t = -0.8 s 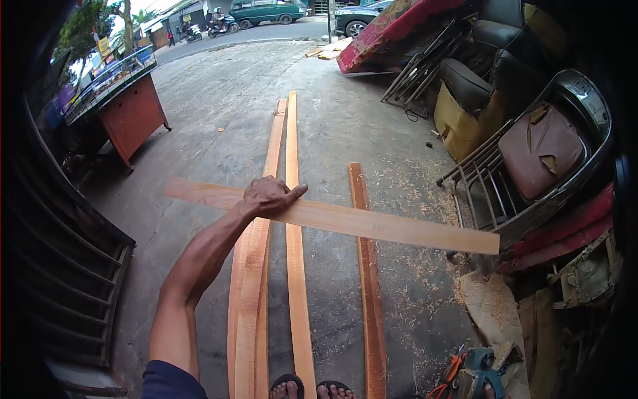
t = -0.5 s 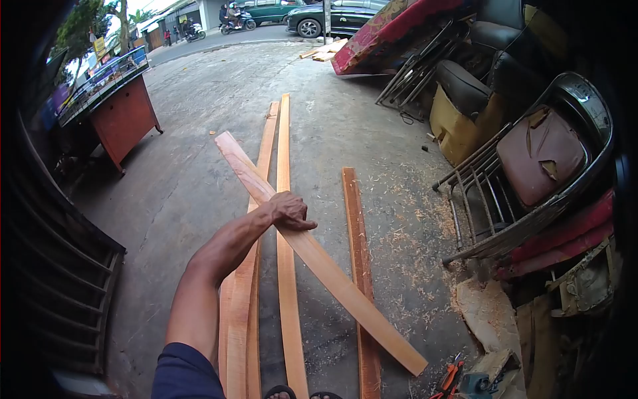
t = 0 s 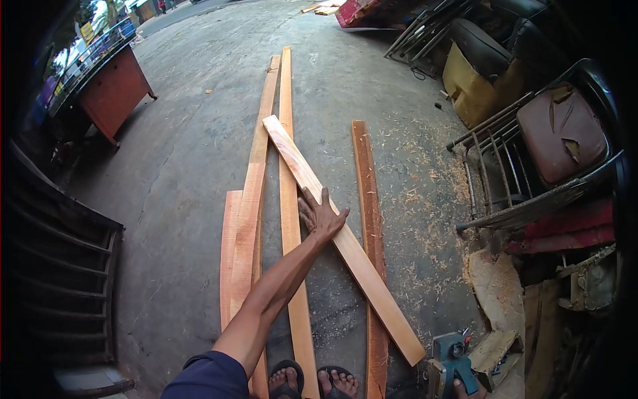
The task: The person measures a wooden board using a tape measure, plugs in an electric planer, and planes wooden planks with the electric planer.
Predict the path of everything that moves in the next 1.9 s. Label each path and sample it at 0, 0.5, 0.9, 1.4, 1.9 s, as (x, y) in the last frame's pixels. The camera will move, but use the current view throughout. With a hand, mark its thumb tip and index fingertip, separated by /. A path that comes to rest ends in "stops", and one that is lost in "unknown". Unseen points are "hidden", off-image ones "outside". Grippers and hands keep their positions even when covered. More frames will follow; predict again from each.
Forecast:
short pale wooden plank: (339, 233) (331, 234) (330, 232) (327, 220) (323, 211)
teal electric planer: (452, 363) (428, 369) (404, 361) (390, 338) (365, 292)
left hand: (347, 210)/(325, 189) (329, 199)/(307, 175) (326, 189)/(310, 171) (322, 187)/(309, 173) (311, 181)/(306, 174)
right hand: (452, 387)/(461, 375) (433, 389)/(440, 389) (407, 382)/(418, 381) (393, 359)/(406, 360) (370, 302)/(380, 303)

